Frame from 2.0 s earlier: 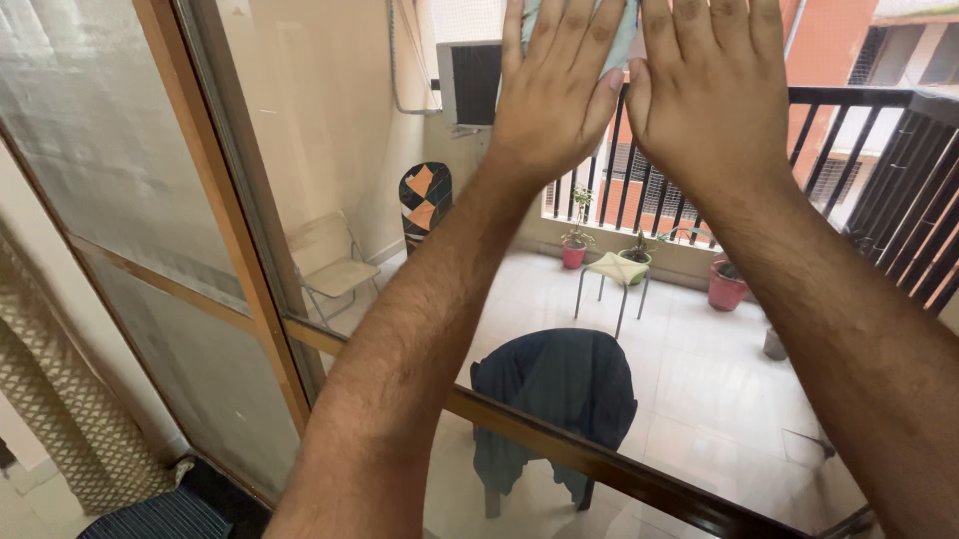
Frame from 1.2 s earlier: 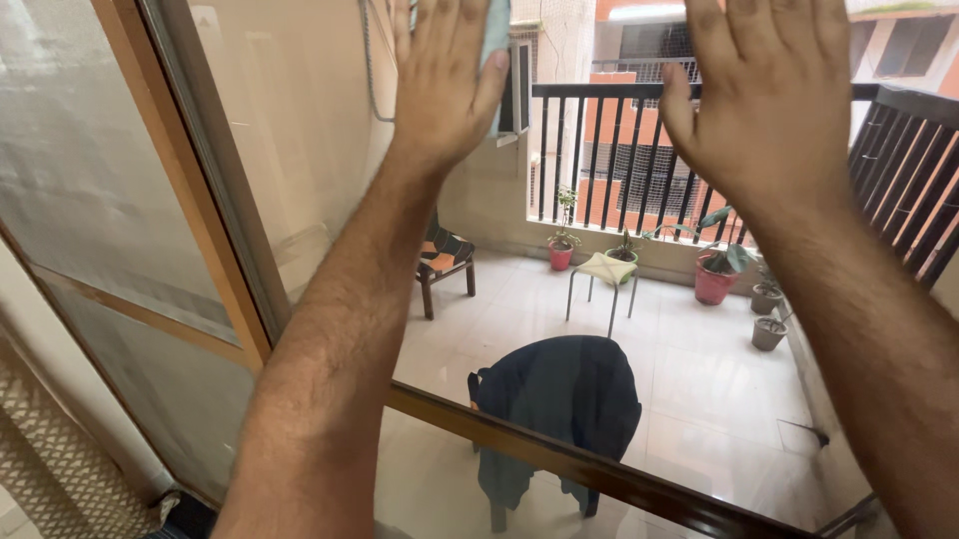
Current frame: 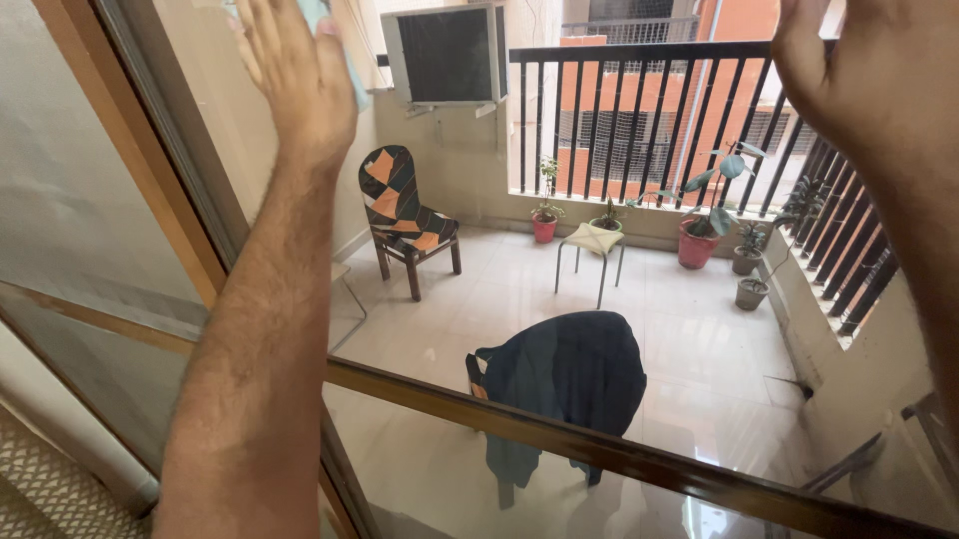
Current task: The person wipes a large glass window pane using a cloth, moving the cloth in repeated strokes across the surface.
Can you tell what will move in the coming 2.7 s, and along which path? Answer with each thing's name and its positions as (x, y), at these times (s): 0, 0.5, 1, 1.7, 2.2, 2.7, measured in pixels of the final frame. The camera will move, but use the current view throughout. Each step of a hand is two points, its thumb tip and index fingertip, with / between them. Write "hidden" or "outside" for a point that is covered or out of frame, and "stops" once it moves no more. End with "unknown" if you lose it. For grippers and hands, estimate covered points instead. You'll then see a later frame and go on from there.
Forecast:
light blue cleaning cloth: (307, 27) (288, 50) (305, 87) (393, 74) (511, 52) (603, 12)
left hand: (325, 29)/outside (300, 47)/(236, 8) (316, 72)/(249, 50) (429, 55)/(349, 22) (586, 35)/outside (652, 54)/outside
right hand: (817, 3)/outside (823, 33)/(835, 21) (821, 37)/(829, 20) (828, 28)/outside (798, 44)/(793, 32) (758, 85)/outside

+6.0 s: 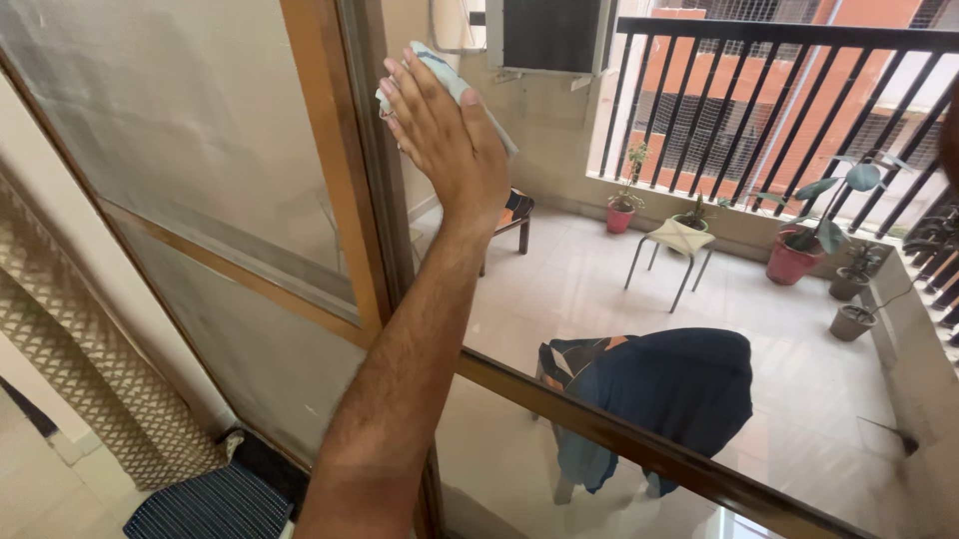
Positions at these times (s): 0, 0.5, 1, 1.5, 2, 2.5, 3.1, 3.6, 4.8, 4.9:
light blue cleaning cloth: (441, 96) (590, 56) (769, 37) (817, 74) (629, 91) (457, 126) (412, 173) (496, 153) (745, 134) (751, 137)
left hand: (467, 98)/(409, 57) (649, 54)/outside (849, 58)/outside (859, 120)/(873, 22) (668, 124)/(640, 42) (485, 127)/(437, 70) (432, 173)/(390, 129) (561, 169)/(490, 114) (756, 199)/(774, 73) (742, 186)/(756, 73)

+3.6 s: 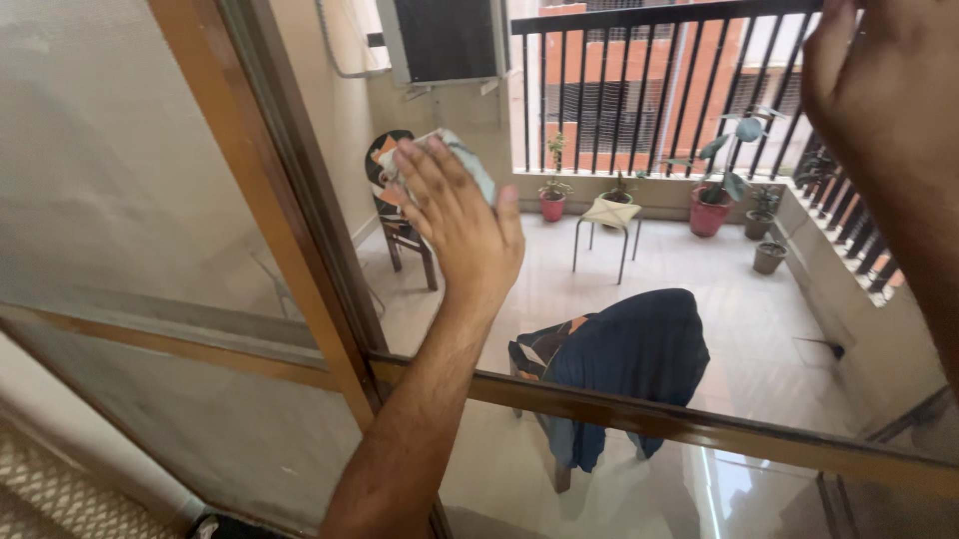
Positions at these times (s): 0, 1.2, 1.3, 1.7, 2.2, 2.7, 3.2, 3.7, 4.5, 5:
light blue cleaning cloth: (442, 175) (666, 120) (671, 122) (673, 134) (685, 116) (696, 99) (739, 125) (905, 167) outside outside
left hand: (507, 179)/(428, 139) (687, 176)/(681, 65) (673, 166)/(667, 68) (541, 130)/(540, 49) (560, 139)/(537, 59) (560, 134)/(534, 54) (548, 129)/(527, 47) (541, 136)/(522, 54) (534, 137)/(515, 68) (530, 139)/(511, 67)

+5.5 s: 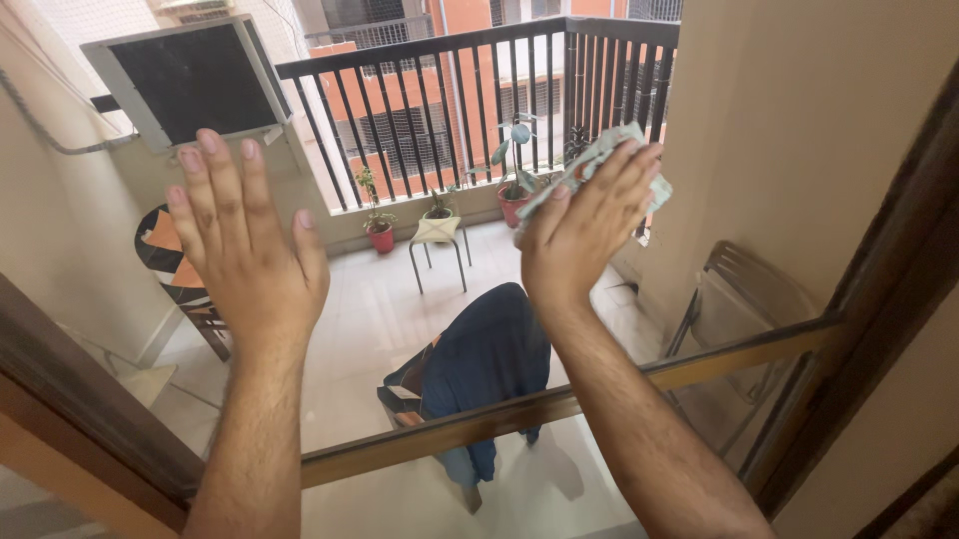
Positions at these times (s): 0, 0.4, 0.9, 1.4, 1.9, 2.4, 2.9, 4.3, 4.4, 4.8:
light blue cleaning cloth: (595, 183) (531, 169) (496, 205) (616, 205) (753, 185) (776, 182) (794, 198) (684, 192) (677, 199) (682, 215)
left hand: (304, 216)/(248, 145) (299, 216)/(241, 146) (283, 219)/(225, 151) (298, 213)/(239, 160) (281, 232)/(279, 240) (556, 213)/(544, 135) (617, 213)/(610, 144) (614, 215)/(605, 147) stops
right hand: (567, 182)/(635, 145) (490, 186)/(548, 128) (465, 241)/(465, 176) (593, 238)/(591, 184) (710, 211)/(736, 152) (740, 201)/(784, 146) (768, 204)/(831, 165) (637, 219)/(684, 162) (632, 227)/(666, 171) (656, 248)/(665, 197)

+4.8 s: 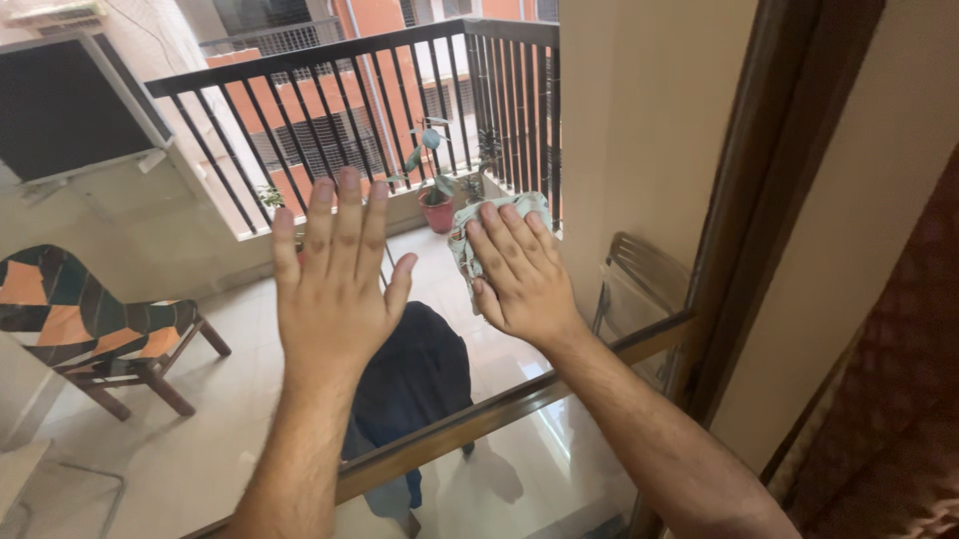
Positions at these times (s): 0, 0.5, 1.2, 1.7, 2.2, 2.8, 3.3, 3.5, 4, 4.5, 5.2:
light blue cleaning cloth: (499, 240) (612, 220) (695, 232) (693, 250) (659, 259) (516, 287) (384, 349) (353, 367) (337, 393) (326, 399) (347, 412)
left hand: (411, 253)/(377, 183) (410, 253)/(379, 179) (426, 257)/(394, 183) (431, 251)/(402, 178) (422, 301)/(388, 246) (369, 440)/(326, 382) outside/(67, 505) outside outside outside (112, 533)/(64, 488)
right hand: (480, 275)/(477, 223) (578, 245)/(601, 191) (675, 240)/(716, 201) (678, 255)/(723, 221) (643, 264)/(679, 230) (480, 310)/(512, 257) (344, 377)/(373, 322) (315, 391)/(346, 336) (301, 404)/(337, 351) (288, 419)/(318, 364) (318, 437)/(318, 395)

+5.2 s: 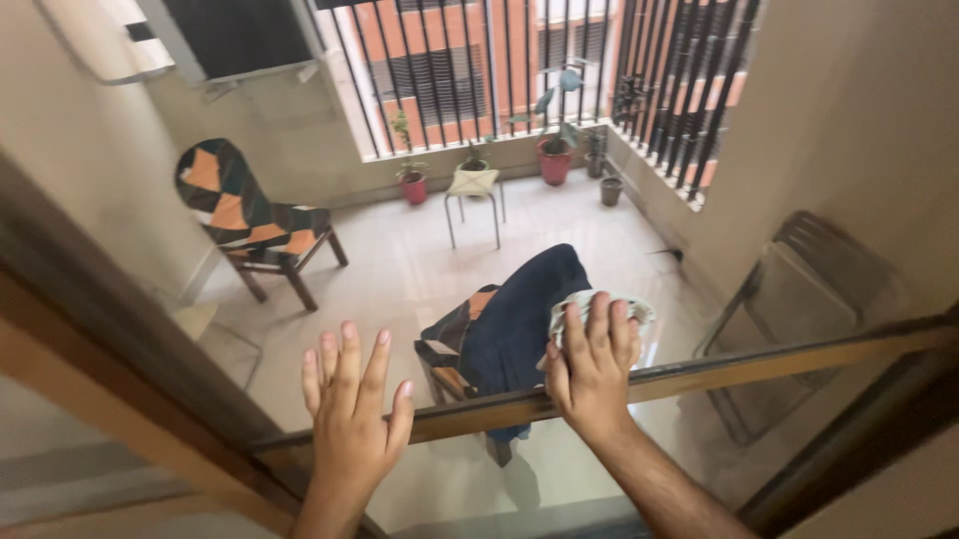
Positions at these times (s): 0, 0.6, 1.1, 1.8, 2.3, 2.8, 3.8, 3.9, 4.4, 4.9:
light blue cleaning cloth: (596, 329) (575, 358) (541, 362) (591, 342) (668, 324) (716, 311) (761, 300) (756, 303) (716, 315) (672, 331)
left hand: (408, 384)/(386, 337) (371, 379)/(365, 352) (385, 393)/(385, 369) (383, 387)/(393, 354) (397, 382)/(398, 356) (415, 370)/(423, 338) (573, 301)/(602, 256) (579, 301)/(606, 256) (594, 309)/(621, 258) (626, 316)/(633, 254)
right hand: (558, 347)/(573, 307) (559, 384)/(555, 345) (508, 377)/(543, 342) (556, 343)/(619, 329) (640, 325)/(695, 315) (697, 313)/(751, 307) (748, 298)/(797, 294) (740, 301)/(790, 297) (695, 316)/(746, 310) (635, 331)/(692, 325)

